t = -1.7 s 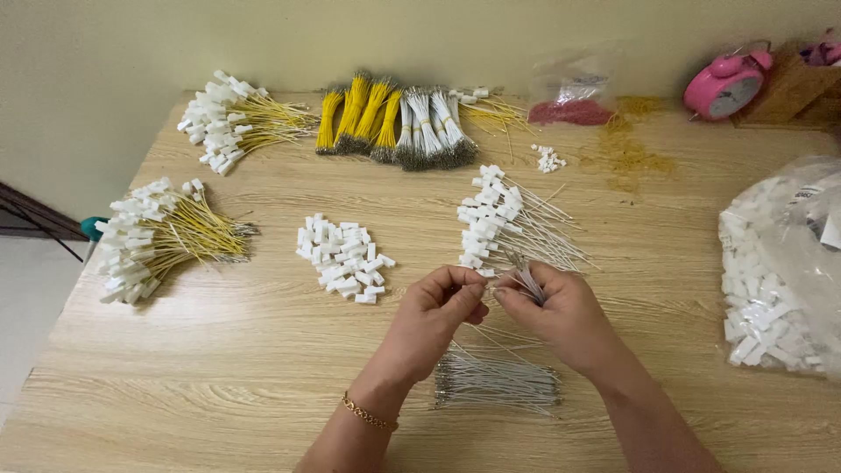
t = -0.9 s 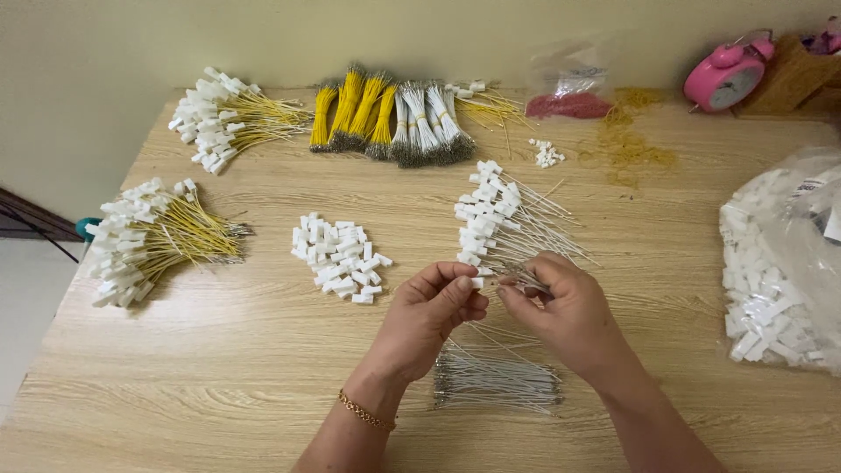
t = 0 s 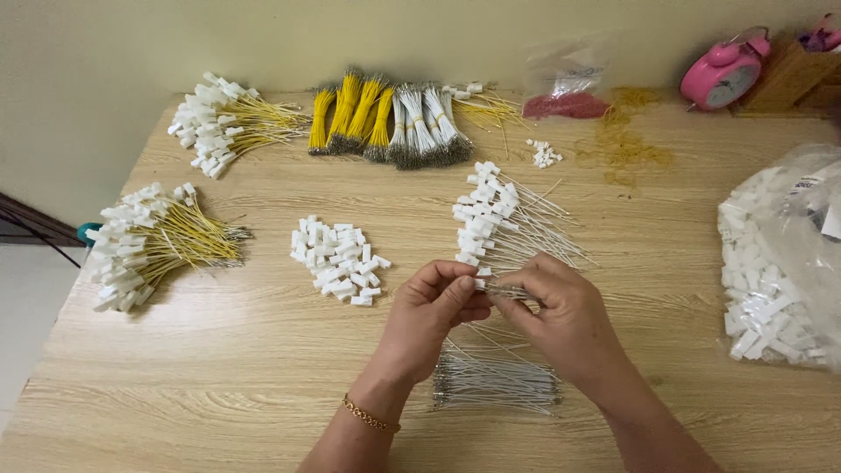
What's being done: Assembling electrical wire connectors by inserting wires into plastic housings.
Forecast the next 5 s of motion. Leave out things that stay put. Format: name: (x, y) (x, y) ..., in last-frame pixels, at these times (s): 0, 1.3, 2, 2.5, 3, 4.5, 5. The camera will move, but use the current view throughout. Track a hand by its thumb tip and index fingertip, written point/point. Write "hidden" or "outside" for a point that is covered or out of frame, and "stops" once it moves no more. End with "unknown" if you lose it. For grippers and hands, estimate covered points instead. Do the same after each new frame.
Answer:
bunch of white wires: (515, 290) (546, 236) (528, 271) (532, 270) (522, 282) (531, 242) (532, 250)
white plastic connector housing: hidden hidden (482, 266) (476, 279) (475, 271) hidden (511, 369)
white wire with metal terminal: hidden hidden hidden hidden (497, 275) hidden (530, 333)
white plastic connector housing: hidden hidden (384, 260) (384, 260) (384, 260) hidden (484, 261)
left hand: (464, 281)/(473, 275) (378, 266)/(371, 263) (481, 272)/(487, 275) (463, 264)/(472, 261) (456, 264)/(461, 254) (401, 265)/(398, 254) (485, 266)/(491, 258)
right hand: (495, 305)/(495, 292) (538, 242)/(546, 229) (508, 283)/(511, 289) (512, 286)/(510, 288) (502, 292)/(508, 285) (526, 246)/(519, 245) (524, 259)/(519, 257)

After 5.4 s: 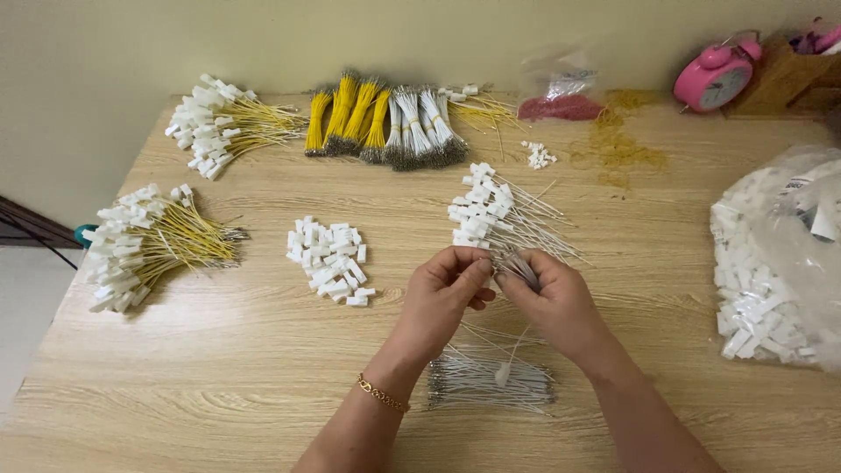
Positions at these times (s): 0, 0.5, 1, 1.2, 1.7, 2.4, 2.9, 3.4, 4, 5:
bunch of white wires: (520, 269) (523, 266) (518, 269) (519, 272) (520, 269) (530, 234) (577, 229) (542, 264) (518, 271) (520, 269)
white plastic connector housing: (502, 374) (499, 372) (504, 352) (502, 348) (486, 346) hidden hidden (477, 286) stops
white wire with metal terminal: (520, 340) (519, 340) (518, 334) (517, 332) (506, 325) (526, 309) (521, 306) (516, 303) hidden hidden
white plastic connector housing: (490, 264) (487, 264) (471, 261) (473, 261) (483, 263) (480, 274) (480, 274) (480, 274) hidden hidden
left hand: (483, 262)/(489, 264) (479, 263)/(487, 259) (450, 251)/(465, 246) (452, 251)/(466, 247) (465, 254)/(476, 254) (524, 332)/(491, 309) (499, 303)/(486, 295) (366, 260)/(363, 251) (458, 269)/(476, 262) (451, 255)/(474, 262)
right hand: (502, 276)/(499, 271) (504, 275)/(501, 272) (499, 279)/(500, 272) (500, 283)/(502, 279) (500, 273)/(504, 270) (520, 240)/(514, 242) (563, 239)/(561, 236) (519, 271)/(529, 289) (503, 279)/(510, 279) (505, 277)/(514, 280)

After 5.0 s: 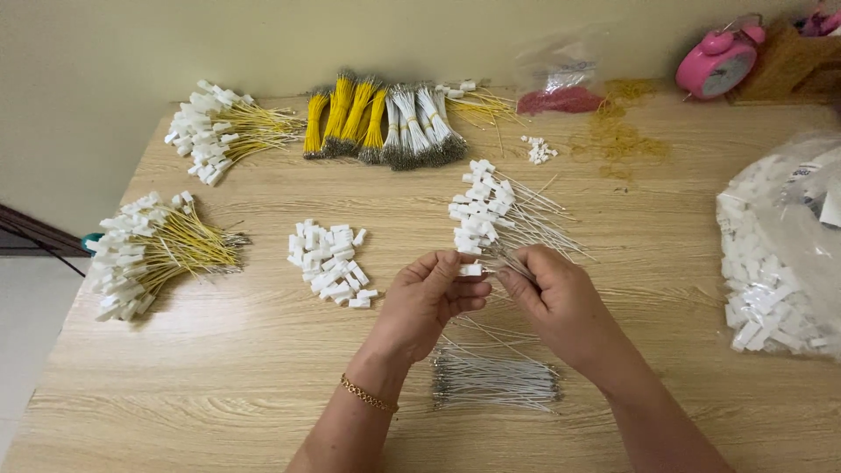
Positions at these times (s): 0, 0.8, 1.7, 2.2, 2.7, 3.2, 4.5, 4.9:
bunch of white wires: (516, 265) (515, 250) (525, 266) (528, 265) (528, 268) (510, 275) (515, 247) (534, 244)
left hand: (448, 254)/(472, 260) (411, 231)/(387, 220) (476, 265)/(484, 257) (476, 265)/(484, 271) (464, 259)/(475, 264) (463, 258)/(473, 262) (378, 286)/(366, 268) (377, 289)/(374, 286)
right hand: (501, 274)/(512, 277) (511, 257)/(506, 260) (505, 277)/(507, 281) (505, 278)/(506, 282) (506, 279)/(506, 275) (496, 288)/(492, 274) (518, 257)/(514, 252) (527, 254)/(523, 246)

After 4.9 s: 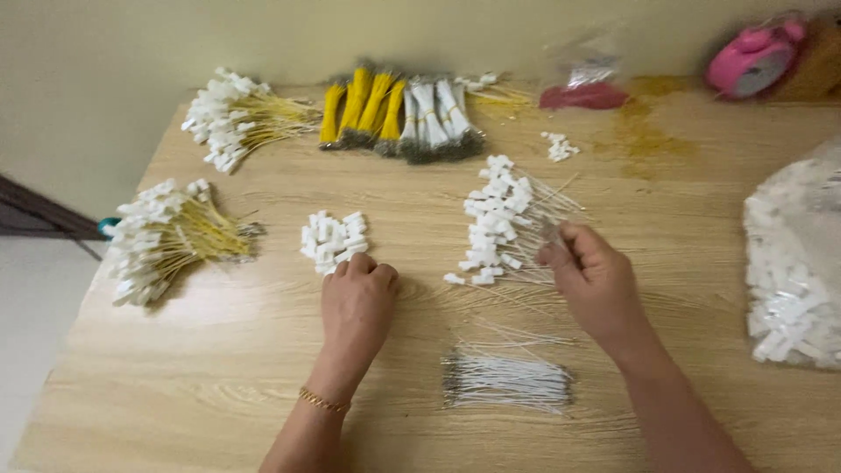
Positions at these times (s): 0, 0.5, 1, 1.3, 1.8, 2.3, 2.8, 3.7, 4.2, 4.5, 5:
bunch of white wires: (557, 242) (560, 260) (557, 264) (551, 268) (553, 269) (545, 275) (544, 276) (556, 241) (560, 266) stops
white plastic connector housing: hidden (376, 296) (376, 296) (376, 296) (376, 296) (376, 296) (376, 296) (388, 298) (500, 277) (527, 265) (522, 261)
left hand: (394, 280)/(390, 277) (501, 273)/(504, 265) (500, 271)/(502, 249) (506, 274)/(507, 253) (496, 273)/(495, 252) (505, 281)/(504, 261) (508, 287)/(507, 266) (387, 298)/(386, 288) (502, 269)/(506, 246) (514, 261)/(524, 259) (512, 254)/(519, 265)
right hand: (549, 252)/(545, 243) (537, 272)/(533, 268) (537, 274)/(539, 271) (531, 280)/(531, 272) (533, 277)/(534, 266) (524, 285)/(524, 272) (526, 286)/(532, 282) (553, 251)/(555, 237) (537, 276)/(534, 275) stops

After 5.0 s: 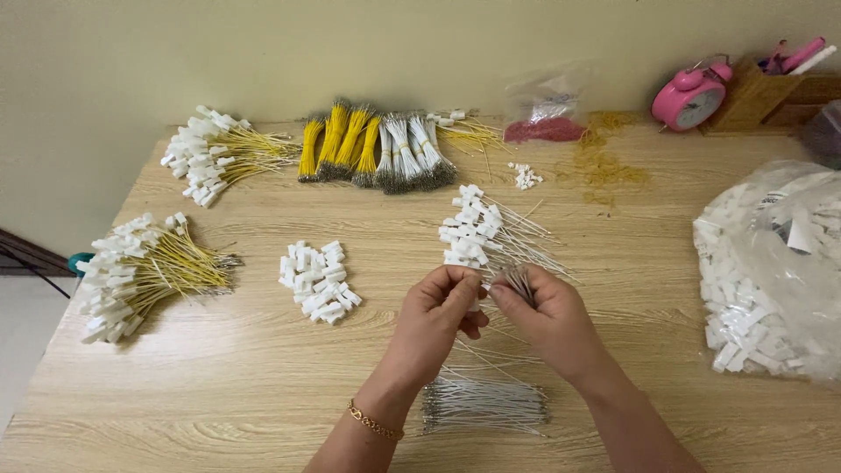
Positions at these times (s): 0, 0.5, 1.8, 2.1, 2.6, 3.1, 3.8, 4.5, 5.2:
bunch of white wires: (518, 282) (512, 290) (505, 272) (517, 265) (524, 283) (513, 290) (494, 296) (492, 279) (517, 280)
white plastic connector housing: hidden hidden hidden hidden (451, 270) (470, 278) (464, 286) (448, 287) hidden
left hand: (472, 277)/(480, 288) (449, 271)/(459, 263) (359, 303)/(361, 292) (349, 302)/(352, 301) (443, 273)/(451, 258) (452, 269)/(460, 274) (444, 277)/(453, 280) (436, 285)/(436, 269) (368, 270)/(352, 249)
right hand: (499, 292)/(495, 291) (493, 299)/(498, 298) (501, 277)/(496, 274) (513, 280)/(509, 257) (503, 292)/(502, 293) (495, 301)/(501, 297) (483, 305)/(486, 292) (482, 285)/(490, 290) (503, 288)/(507, 284)

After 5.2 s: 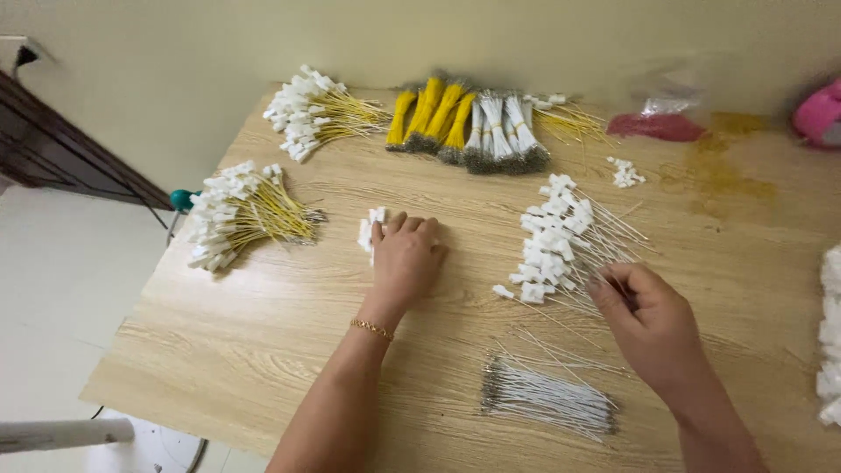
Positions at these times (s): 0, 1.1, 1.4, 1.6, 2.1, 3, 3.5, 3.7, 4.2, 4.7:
bunch of white wires: (612, 284) (600, 296) (604, 298) (605, 297) (606, 300) (594, 304) (571, 317) (574, 304) (576, 262) (583, 294)
white plastic connector housing: hidden (552, 282) (541, 278) (540, 285) (556, 290) (564, 301) (546, 313) (543, 299) hidden hidden
left hand: (444, 246)/(431, 223) (540, 278)/(549, 270) (525, 266)/(537, 259) (527, 273)/(544, 264) (545, 297)/(554, 287) (549, 300)/(557, 296) (535, 307)/(541, 308) (529, 295)/(535, 294) (444, 275)/(448, 258) (441, 261)/(444, 256)
right hand: (596, 289)/(599, 285) (573, 302)/(570, 299) (579, 302)/(571, 292) (582, 298)/(579, 288) (587, 306)/(590, 298) (582, 311)/(586, 305) (558, 318)/(569, 329) (558, 308)/(560, 310) (573, 267)/(574, 261) (576, 304)/(570, 290)

